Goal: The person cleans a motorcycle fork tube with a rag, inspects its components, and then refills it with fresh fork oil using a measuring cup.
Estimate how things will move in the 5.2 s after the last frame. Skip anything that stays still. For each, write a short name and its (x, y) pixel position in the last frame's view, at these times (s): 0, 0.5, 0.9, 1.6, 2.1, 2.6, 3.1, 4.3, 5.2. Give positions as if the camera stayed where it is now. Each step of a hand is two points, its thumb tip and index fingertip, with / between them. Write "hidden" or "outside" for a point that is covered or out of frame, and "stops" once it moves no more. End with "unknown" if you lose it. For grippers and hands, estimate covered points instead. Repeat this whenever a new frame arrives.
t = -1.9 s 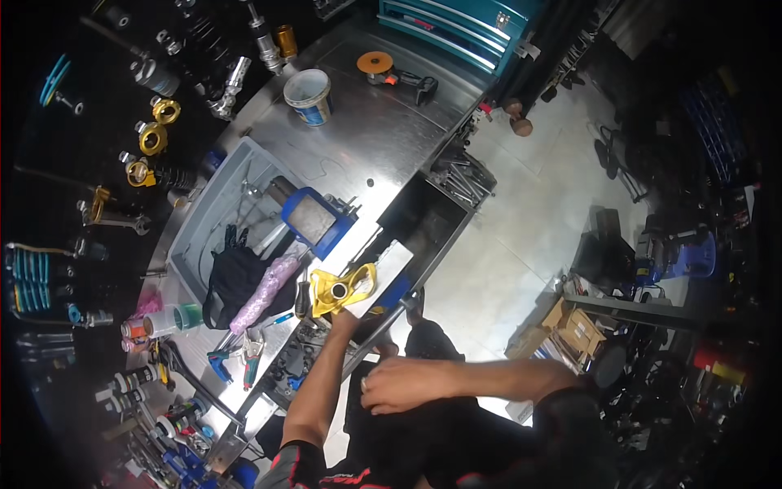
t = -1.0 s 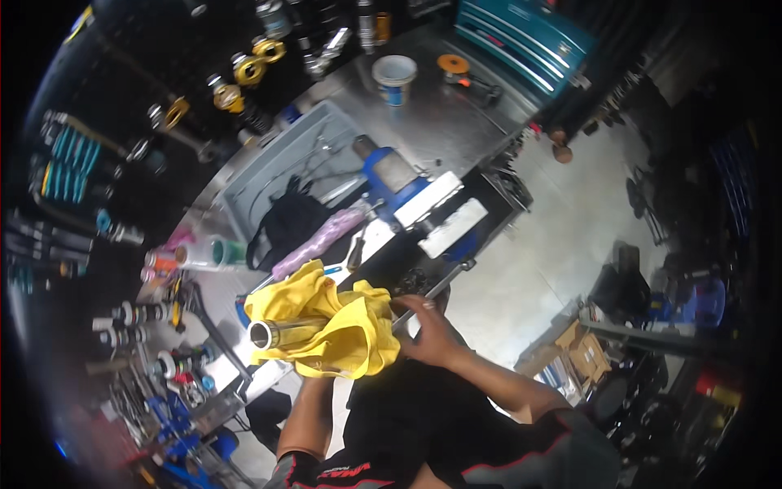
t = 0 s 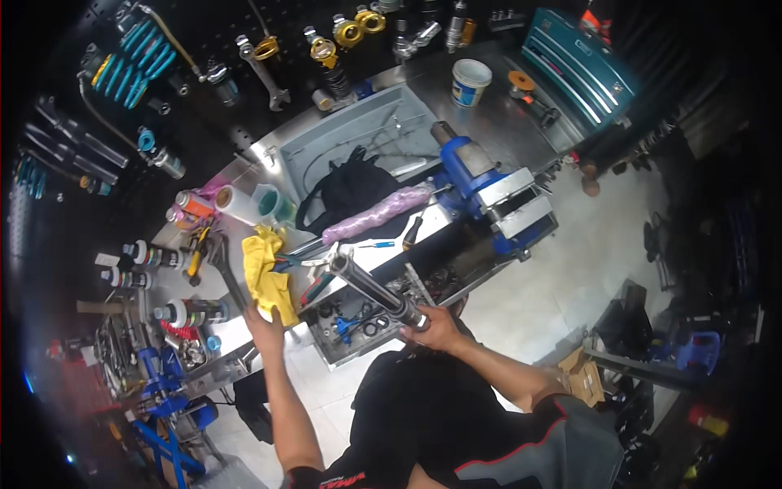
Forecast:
chrome and silver motorcycle fork tube: (397, 306) (379, 284) (395, 317) (404, 320) (412, 317) (421, 318) (425, 317) (453, 313) (450, 305)
left hand: (276, 309)/(259, 303) (402, 341)/(394, 322) (361, 381)/(358, 372) (397, 351)/(384, 348) (422, 343)/(411, 349) (434, 339)/(426, 345) (440, 327)/(437, 336) (463, 320)/(450, 335) (468, 319)/(454, 331)
right hand: (401, 332)/(406, 317) (366, 330)/(367, 305) (409, 279)/(404, 284) (418, 280)/(403, 287) (419, 276)/(408, 282) (416, 279)/(412, 284) (426, 276)/(416, 280) (439, 276)/(443, 281) (439, 268)/(443, 273)

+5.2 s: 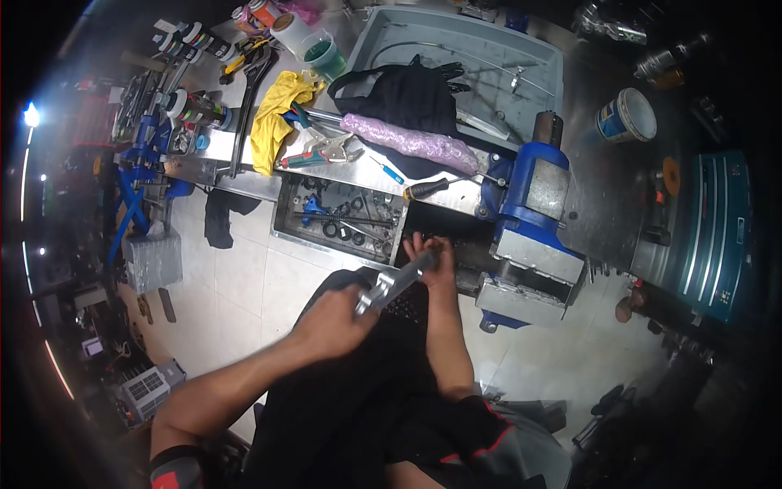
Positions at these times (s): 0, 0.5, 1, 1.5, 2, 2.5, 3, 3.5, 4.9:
chrome and silver motorcycle fork tube: (398, 280) (402, 285) (408, 291) (415, 288) (408, 284) (407, 283) (405, 289) (399, 282) (347, 237)
left hand: (376, 319)/(360, 313) (384, 319)/(368, 310) (384, 320)/(368, 313) (391, 324)/(376, 317) (382, 313)/(367, 309) (376, 311)/(366, 306) (379, 319)/(366, 310) (362, 320)/(353, 309) (281, 250)/(286, 240)
right hand: (435, 235)/(434, 244) (436, 237)/(434, 245) (445, 234)/(441, 240) (441, 236)/(439, 240) (441, 235)/(441, 243) (444, 234)/(443, 243) (442, 235)/(441, 241) (435, 234)/(433, 240) (400, 226)/(389, 218)

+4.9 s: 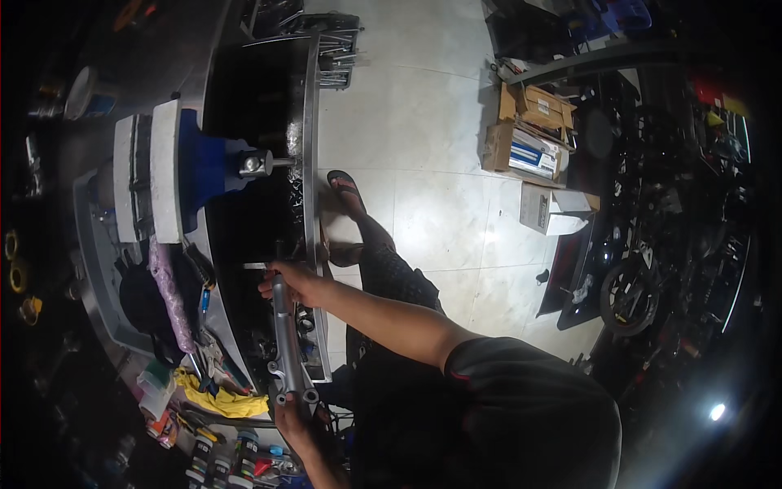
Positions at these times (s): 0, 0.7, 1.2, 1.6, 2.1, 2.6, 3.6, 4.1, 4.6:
chrome and silver motorcycle fork tube: (286, 328) (282, 330) (288, 319) (290, 291) (294, 264) (288, 275) (295, 266) (297, 269) (301, 271)
left hand: (303, 400)/(297, 394) (301, 406)/(286, 393) (288, 372)/(297, 370) (297, 345)/(305, 342) (314, 332)/(307, 321) (315, 338)/(300, 323) (309, 345)/(284, 324) (301, 338)/(283, 321) (300, 332)/(287, 320)
right hand: (269, 266)/(267, 279) (268, 262)/(263, 276) (271, 261)/(269, 277) (271, 242)/(272, 257) (286, 220)/(284, 237) (284, 215)/(279, 236) (262, 201)/(266, 211) (261, 201)/(269, 213) (265, 209)/(274, 218)

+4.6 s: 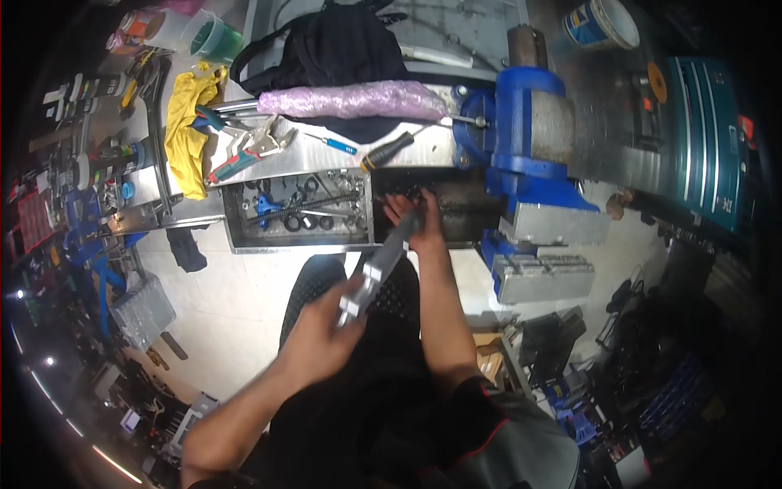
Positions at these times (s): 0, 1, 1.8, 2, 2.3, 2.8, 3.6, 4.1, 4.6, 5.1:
chrome and silver motorcycle fork tube: (384, 260) (389, 279) (398, 297) (405, 292) (408, 291) (415, 297) stops
left hand: (362, 316)/(354, 280) (314, 310)/(323, 291) (428, 215)/(426, 233) (408, 270)/(416, 281) (429, 276)/(431, 281) (410, 267)/(418, 257) (406, 267)/(411, 255) (403, 269)/(410, 254) (408, 272)/(414, 257) (402, 276)/(414, 256)
right hand: (421, 185)/(413, 196) (387, 259)/(379, 255) (373, 312)/(372, 306) (379, 307)/(378, 301) (380, 306)/(386, 303) (386, 312)/(395, 304) (381, 307)/(395, 299) (377, 309)/(387, 302) (384, 304)/(395, 298) (383, 315)/(387, 304)

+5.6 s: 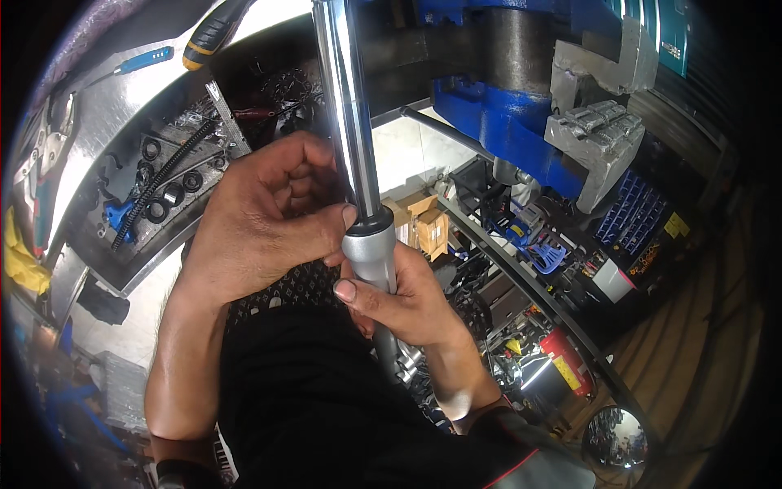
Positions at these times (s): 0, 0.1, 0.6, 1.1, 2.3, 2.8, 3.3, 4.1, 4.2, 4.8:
chrome and silver motorcycle fork tube: (369, 237) (369, 237) (367, 248) (357, 250) (454, 373) (299, 396) hidden hidden hidden hidden
left hand: (349, 216)/(346, 176) (350, 212)/(344, 175) (340, 225)/(341, 180) (380, 220)/(387, 217) (373, 337)/(399, 288) unknown

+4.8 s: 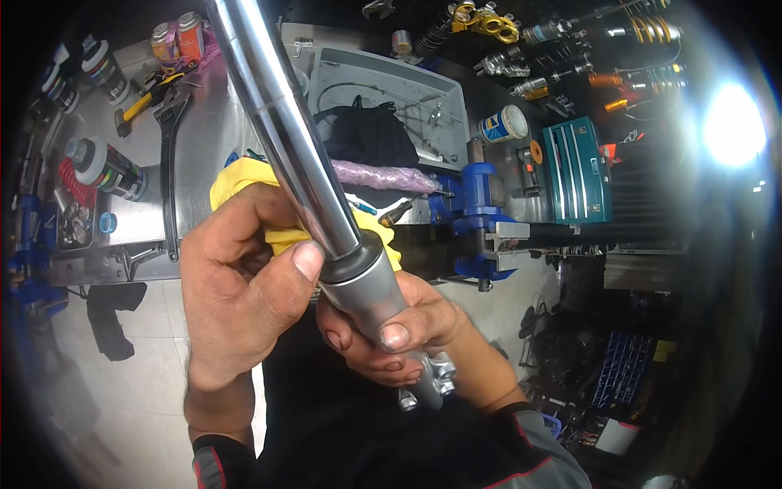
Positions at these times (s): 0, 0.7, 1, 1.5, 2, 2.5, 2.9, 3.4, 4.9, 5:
yellow rag: (287, 210) (380, 226) (391, 225) (384, 215) (384, 213) (388, 222) (392, 221) (384, 224) (412, 212) (412, 222)
chrome and silver motorcycle fork tube: (357, 271) (383, 271) (381, 262) (375, 254) (370, 254) (379, 261) (386, 261) (390, 261) (375, 271) (382, 281)
left hand: (312, 251)/(312, 223) (361, 246)/(354, 211) (359, 246)/(353, 196) (350, 233)/(342, 183) (350, 236)/(340, 189) (364, 248)/(348, 193) (373, 246)/(358, 196) (372, 248)/(357, 194) (318, 214)/(351, 177) (361, 260)/(358, 201)
right hand: (395, 341)/(336, 337) (378, 344)/(354, 325) (368, 340)/(354, 314) (383, 317)/(369, 288) (370, 331)/(377, 269) (380, 329)/(373, 279) (381, 326)/(378, 278) (398, 320)/(377, 289) (399, 360)/(376, 328) (410, 363)/(388, 326)

